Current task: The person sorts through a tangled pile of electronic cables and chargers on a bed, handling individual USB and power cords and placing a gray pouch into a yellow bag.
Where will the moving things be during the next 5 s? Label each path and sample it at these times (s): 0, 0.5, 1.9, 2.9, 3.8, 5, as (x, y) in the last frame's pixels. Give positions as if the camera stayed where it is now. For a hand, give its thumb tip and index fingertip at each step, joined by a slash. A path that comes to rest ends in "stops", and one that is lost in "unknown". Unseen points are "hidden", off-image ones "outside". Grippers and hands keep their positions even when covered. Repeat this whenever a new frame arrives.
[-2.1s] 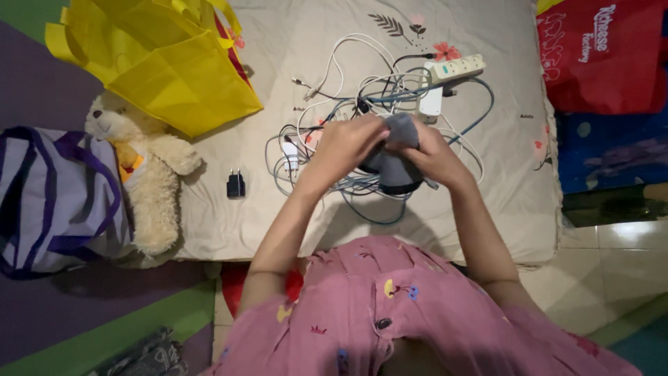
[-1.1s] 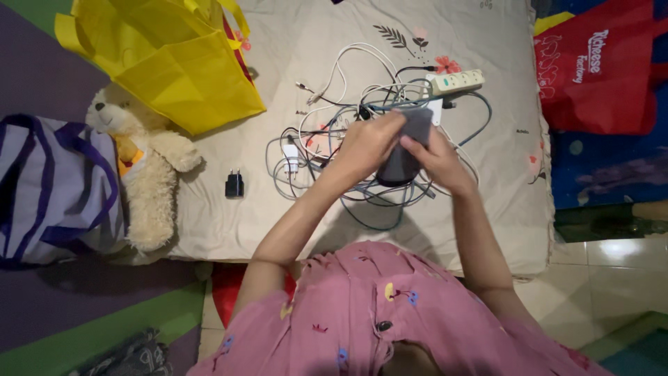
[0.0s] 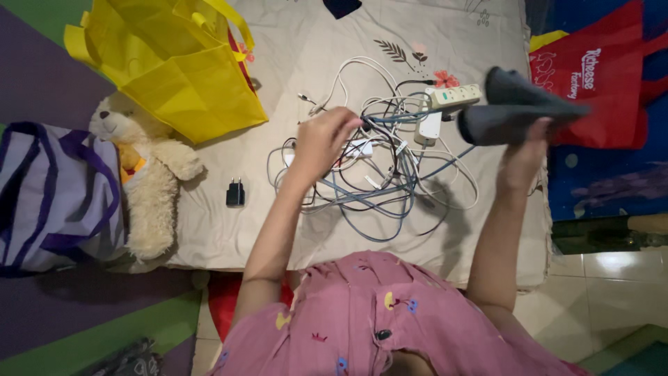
gray cloth: (514, 111) (418, 140) (400, 179) (399, 163) (392, 168) (409, 175)
black USB cable: (378, 146) (369, 167) (361, 203) (360, 199) (357, 203) (294, 190)
left hand: (362, 124)/(355, 121) (384, 133)/(378, 126) (382, 155)/(381, 148) (384, 147)/(381, 140) (383, 152)/(384, 143) (382, 160)/(388, 147)
right hand: (544, 125)/(539, 105) (436, 129)/(425, 125) (401, 169)/(400, 154) (405, 153)/(406, 128) (396, 160)/(395, 139) (400, 166)/(406, 149)

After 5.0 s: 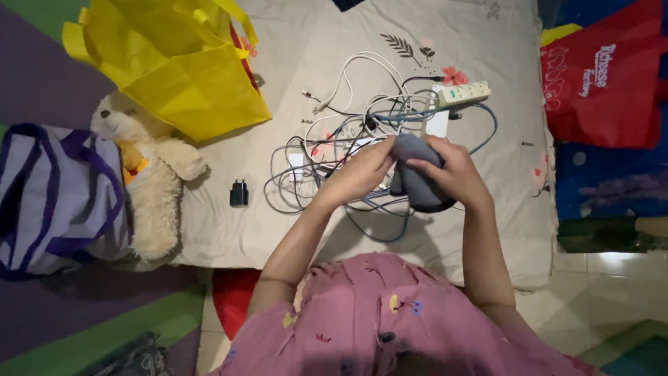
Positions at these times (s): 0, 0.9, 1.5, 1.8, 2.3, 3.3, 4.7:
gray cloth: (420, 173) (445, 169) (409, 176) (458, 175) (435, 145) (459, 133) (457, 129)
black USB cable: (303, 188) (342, 188) (306, 193) (357, 170) (365, 189) (365, 174) (358, 137)
left hand: (393, 158)/(398, 145) (393, 149)/(389, 156) (398, 145)/(397, 145) (356, 130)/(353, 134) (395, 144)/(394, 145) (363, 131)/(361, 133) (329, 119)/(329, 123)
right hand: (411, 165)/(417, 147) (447, 159)/(451, 144) (412, 163)/(410, 148) (468, 162)/(464, 149) (444, 153)/(446, 127) (477, 131)/(477, 110) (481, 117)/(480, 100)

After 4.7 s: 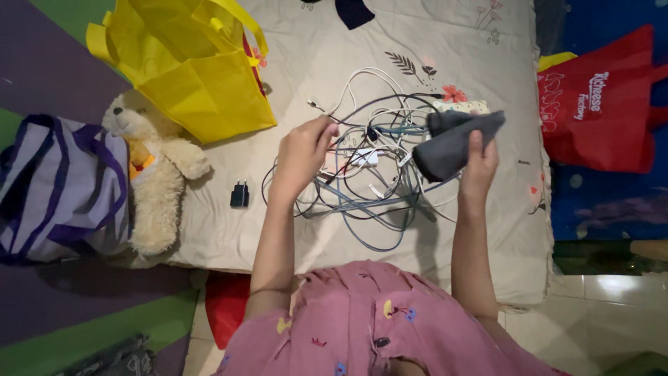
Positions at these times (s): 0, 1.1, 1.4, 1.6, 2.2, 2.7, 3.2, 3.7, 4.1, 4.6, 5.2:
gray cloth: (454, 143) (442, 186) (430, 188) (400, 182) (460, 171) (429, 140) (416, 149) (417, 144) (407, 164) (410, 165) (394, 175)
black USB cable: (360, 146) (352, 151) (349, 173) (303, 165) (352, 164) (308, 165) stops
left hand: (333, 127)/(332, 131) (302, 132)/(302, 138) (333, 158)/(333, 143) (390, 174)/(385, 162) (337, 137)/(332, 142) (384, 148)/(386, 150) (382, 144)/(392, 144) (403, 172)/(403, 166) (399, 166)/(398, 161) (401, 166)/(399, 163) (396, 143)/(393, 141)
right hand: (477, 132)/(476, 116) (436, 171)/(435, 161) (422, 175)/(424, 163) (396, 173)/(397, 158) (472, 151)/(465, 139) (468, 138)/(448, 110) (443, 138)/(428, 121) (429, 129)/(431, 121) (415, 147)/(415, 138) (418, 151)/(422, 140) (400, 159)/(400, 148)

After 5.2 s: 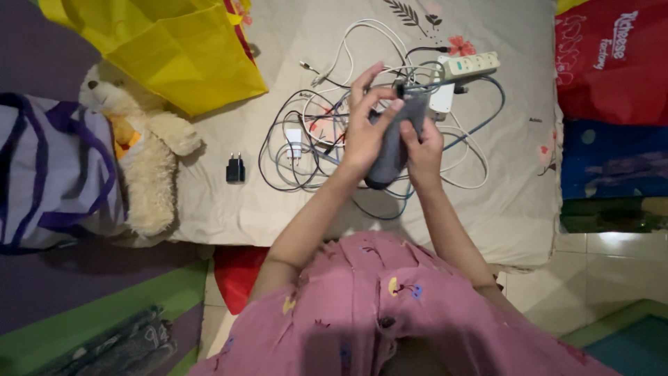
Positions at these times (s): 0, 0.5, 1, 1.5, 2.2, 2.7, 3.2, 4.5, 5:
gray cloth: (398, 141) (419, 161) (408, 143) (423, 171) (466, 143) (432, 141) stops
black USB cable: (308, 136) (360, 93) (316, 137) (359, 102) (346, 125) (328, 148) (326, 139) (320, 146) (333, 156)
black wall charger: (235, 170) (235, 170) (235, 170) (235, 170) (235, 170) (235, 170) (230, 151) (303, 72) (330, 70)
left hand: (401, 105)/(397, 102) (324, 52)/(327, 45) (407, 98)/(406, 95) (309, 50)/(312, 39) (311, 82)/(314, 79) (317, 123)/(316, 120) (271, 156)/(257, 151) (324, 59)/(338, 62) (348, 58)/(348, 51)
right hand: (406, 122)/(406, 109) (424, 139)/(422, 133) (417, 122)/(410, 112) (423, 151)/(413, 141) (482, 122)/(487, 122) (364, 118)/(358, 113) (310, 117)/(300, 122) (352, 98)/(360, 102) (364, 98)/(374, 108)

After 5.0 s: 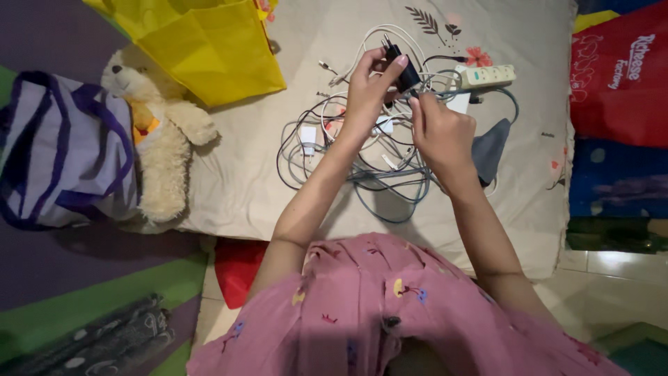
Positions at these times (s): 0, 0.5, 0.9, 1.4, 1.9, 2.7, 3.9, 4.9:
black USB cable: (376, 155) (375, 153) (372, 154) (370, 156) (375, 148) (346, 136) (495, 49) (462, 33)
black wall charger: (402, 68) (400, 67) (395, 68) (393, 67) (426, 100) hidden (446, 117) (446, 117)
left hand: (398, 60)/(396, 53) (404, 64)/(396, 53) (404, 66)/(393, 52) (399, 65)/(390, 51) (349, 128)/(335, 117) (319, 99)/(313, 96) (372, 81)/(374, 89) (414, 47)/(432, 58)
right hand: (413, 100)/(421, 110) (412, 102)/(422, 110) (409, 102)/(418, 110) (408, 99)/(416, 106) (433, 102)/(423, 114) (394, 118)/(404, 102) (666, 24)/(643, 43) (469, 58)/(493, 46)

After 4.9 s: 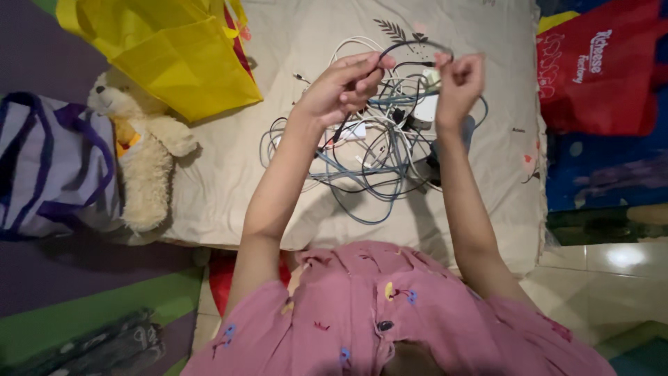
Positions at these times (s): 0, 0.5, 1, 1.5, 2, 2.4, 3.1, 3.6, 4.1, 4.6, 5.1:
black USB cable: (417, 44) (410, 76) (415, 71) (362, 106) (411, 87) (408, 78) (408, 62) (413, 64) (396, 60) (359, 35) (378, 89)
left hand: (371, 58)/(388, 67) (340, 68)/(357, 86) (319, 58)/(329, 79) (339, 25)/(354, 36) (404, 77)/(404, 96) (391, 75)/(396, 98) (369, 67)/(387, 89) (377, 71)/(386, 88) (353, 59)/(362, 76) (289, 37)/(303, 52) (362, 60)/(372, 78)
right hand: (430, 67)/(450, 55) (468, 85)/(473, 78) (487, 93)/(492, 87) (399, 134)/(405, 127) (410, 103)/(428, 80) (432, 78)/(424, 94) (453, 70)/(423, 94) (456, 76)/(430, 79) (438, 94)/(435, 90) (478, 106)/(486, 106) (440, 108)/(445, 109)

